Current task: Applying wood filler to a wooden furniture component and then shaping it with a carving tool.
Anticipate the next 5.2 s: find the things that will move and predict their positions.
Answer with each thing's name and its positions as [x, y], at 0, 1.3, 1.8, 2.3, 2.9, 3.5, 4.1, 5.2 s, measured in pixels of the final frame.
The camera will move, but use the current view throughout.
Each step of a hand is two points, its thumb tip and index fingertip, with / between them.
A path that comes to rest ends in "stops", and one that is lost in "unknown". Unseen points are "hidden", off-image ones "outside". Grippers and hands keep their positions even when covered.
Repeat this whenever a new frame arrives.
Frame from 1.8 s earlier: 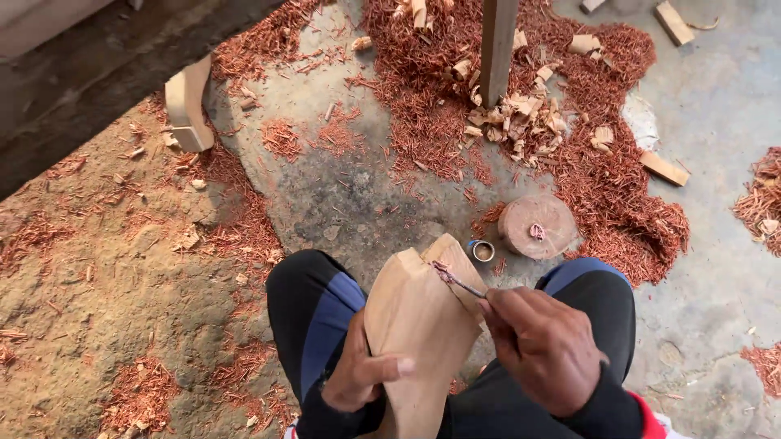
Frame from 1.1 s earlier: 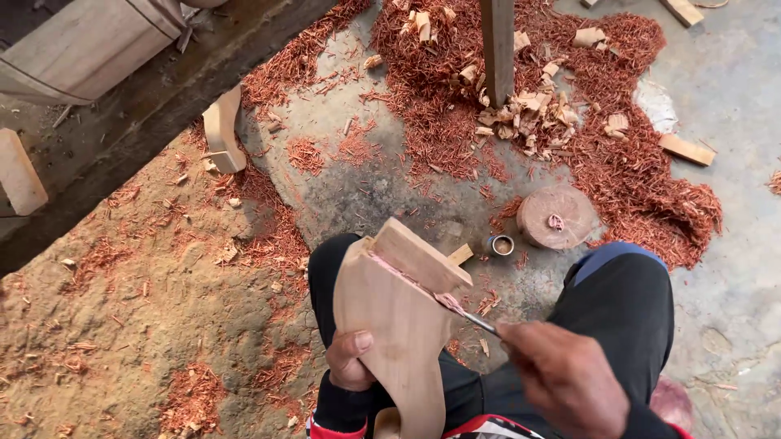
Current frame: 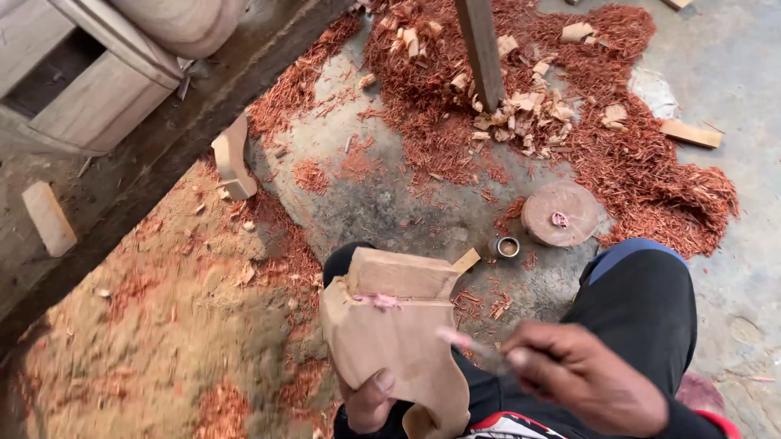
carved wooden furniture leg with tenon: [393, 332] [406, 341] [403, 339] [407, 348] [451, 359] [427, 265] [392, 235] [410, 258]
chisel with reddish-brown handle: [503, 356] [517, 324] [535, 344] [570, 355] [593, 380] [535, 367] [463, 313] [485, 337]
left hand: [382, 375]/[363, 318] [387, 384]/[357, 296] [387, 381]/[359, 311] [389, 390]/[363, 313] [444, 417]/[413, 329] [440, 297]/[399, 258] [406, 251]/[372, 240] [422, 284]/[393, 259]
right hand: [506, 360]/[509, 375] [526, 335]/[515, 325] [503, 361]/[495, 325] [553, 383]/[529, 340] [624, 416]/[596, 379] [522, 313]/[507, 327] [451, 268]/[441, 278] [453, 298]/[459, 309]

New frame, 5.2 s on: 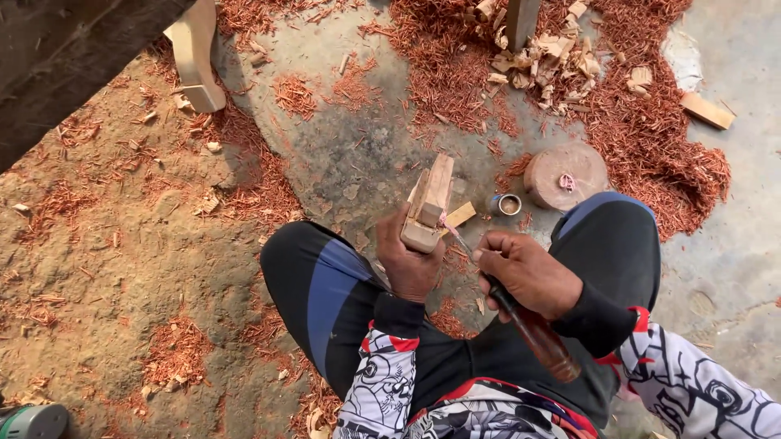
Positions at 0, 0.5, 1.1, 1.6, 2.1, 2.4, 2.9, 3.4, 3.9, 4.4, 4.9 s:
chisel with reddish-brown handle: [506, 300] [510, 298] [508, 304] [488, 266] [506, 278] [499, 293] [508, 251] [527, 263] [495, 286] [504, 246] [501, 241]
right hand: [475, 255]/[480, 268] [475, 254]/[481, 270] [469, 265]/[475, 271] [475, 270]/[483, 266] [483, 267]/[485, 273] [477, 256]/[478, 267] [487, 252]/[493, 258] [494, 264]/[495, 260] [473, 256]/[473, 268] [477, 247]/[478, 237] [481, 235]/[479, 237]

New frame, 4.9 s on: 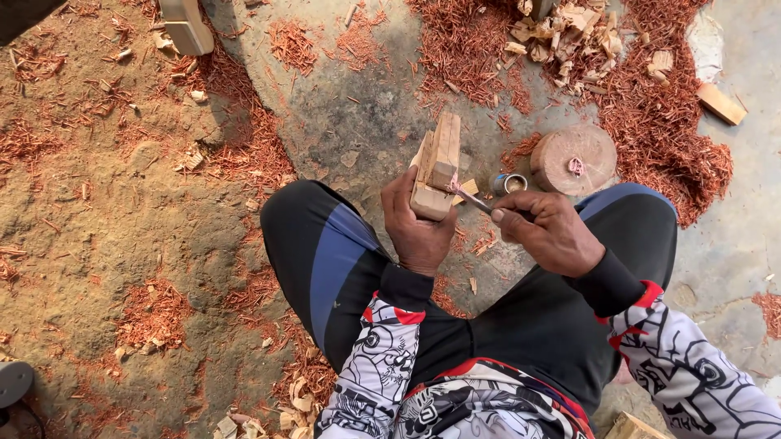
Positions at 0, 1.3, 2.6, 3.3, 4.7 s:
carved wooden furniture leg with tenon: [436, 168] [434, 213] [434, 194] [432, 180] [446, 181]
chisel with reddish-brown handle: [519, 222] [539, 251] [558, 238] [489, 250] [537, 219]
left hand: [450, 204]/[412, 167] [450, 257]/[442, 196] [472, 228]/[427, 159] [472, 208]/[409, 147] [476, 222]/[427, 150]
right hand: [498, 214]/[493, 216] [507, 240]/[516, 256] [516, 248]/[491, 203] [476, 207]/[476, 219] [506, 218]/[500, 198]

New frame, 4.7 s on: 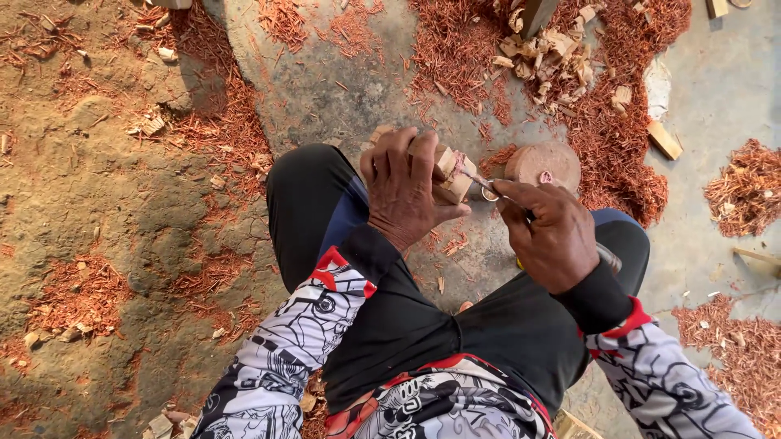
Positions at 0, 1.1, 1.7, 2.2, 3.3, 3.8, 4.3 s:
carved wooden furniture leg with tenon: [444, 169] [445, 158] [444, 154] [445, 157] [441, 142] [450, 139] [455, 134]
chisel with reddish-brown handle: [528, 213] [536, 217] [484, 217] [497, 229] [507, 194] [518, 174] [565, 171]
left hand: [465, 214]/[432, 135] [469, 200]/[432, 124] [474, 191]/[427, 118] [464, 201]/[430, 125] [465, 188]/[429, 108] [467, 179]/[435, 99] [467, 180]/[445, 100]
right hand: [500, 210]/[495, 191] [511, 215]/[490, 183] [478, 192]/[481, 192] [480, 199]/[490, 206] [504, 201]/[477, 167] [515, 189]/[492, 155] [521, 176]/[496, 150]

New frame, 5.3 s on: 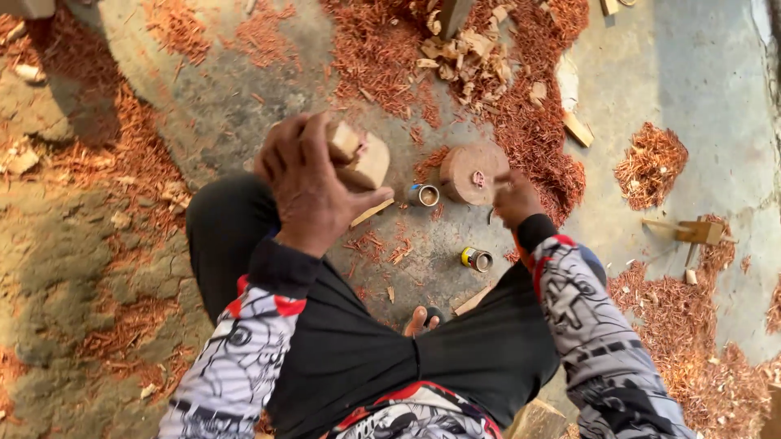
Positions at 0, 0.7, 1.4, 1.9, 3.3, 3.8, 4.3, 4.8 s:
carved wooden furniture leg with tenon: [354, 155] [360, 159] [356, 155] [357, 146] [344, 127] [366, 142] [372, 139] [373, 142]
chisel with reddish-brown handle: [515, 232] [497, 192] [495, 193] [472, 217] [444, 173] [474, 179] [464, 184] [465, 169]
left hand: [388, 196]/[326, 114] [394, 198]/[326, 122] [390, 194]/[319, 121] [371, 178]/[318, 121] [340, 166]/[315, 120] [354, 178]/[341, 136] [359, 180]/[349, 139] [360, 181]/[351, 140]
right hand: [498, 192]/[494, 181] [492, 195]/[490, 192] [496, 196]/[491, 194] [465, 197]/[456, 193] [403, 159]/[393, 142] [440, 155]/[420, 154] [444, 173]/[430, 164] [445, 170]/[435, 153]

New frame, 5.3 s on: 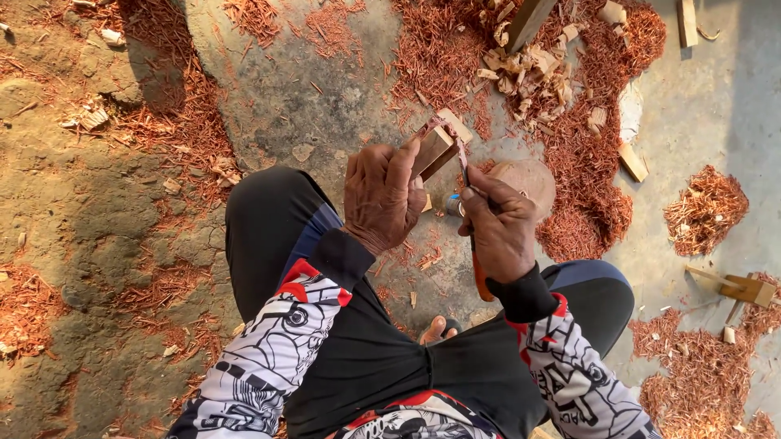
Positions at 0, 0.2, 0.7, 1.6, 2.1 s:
carved wooden furniture leg with tenon: [436, 145] [436, 143] [439, 146] [445, 161] [450, 174]
chisel with reddish-brown handle: [473, 219] [477, 218] [487, 202] [562, 201] [575, 183]
left hand: [416, 182]/[414, 138] [416, 182]/[414, 138] [421, 182]/[418, 140] [420, 194]/[426, 153] [422, 205]/[429, 166]
right hand: [468, 194]/[467, 172] [468, 193]/[469, 172] [476, 200]/[476, 177] [520, 193]/[505, 183] [519, 192]/[500, 181]

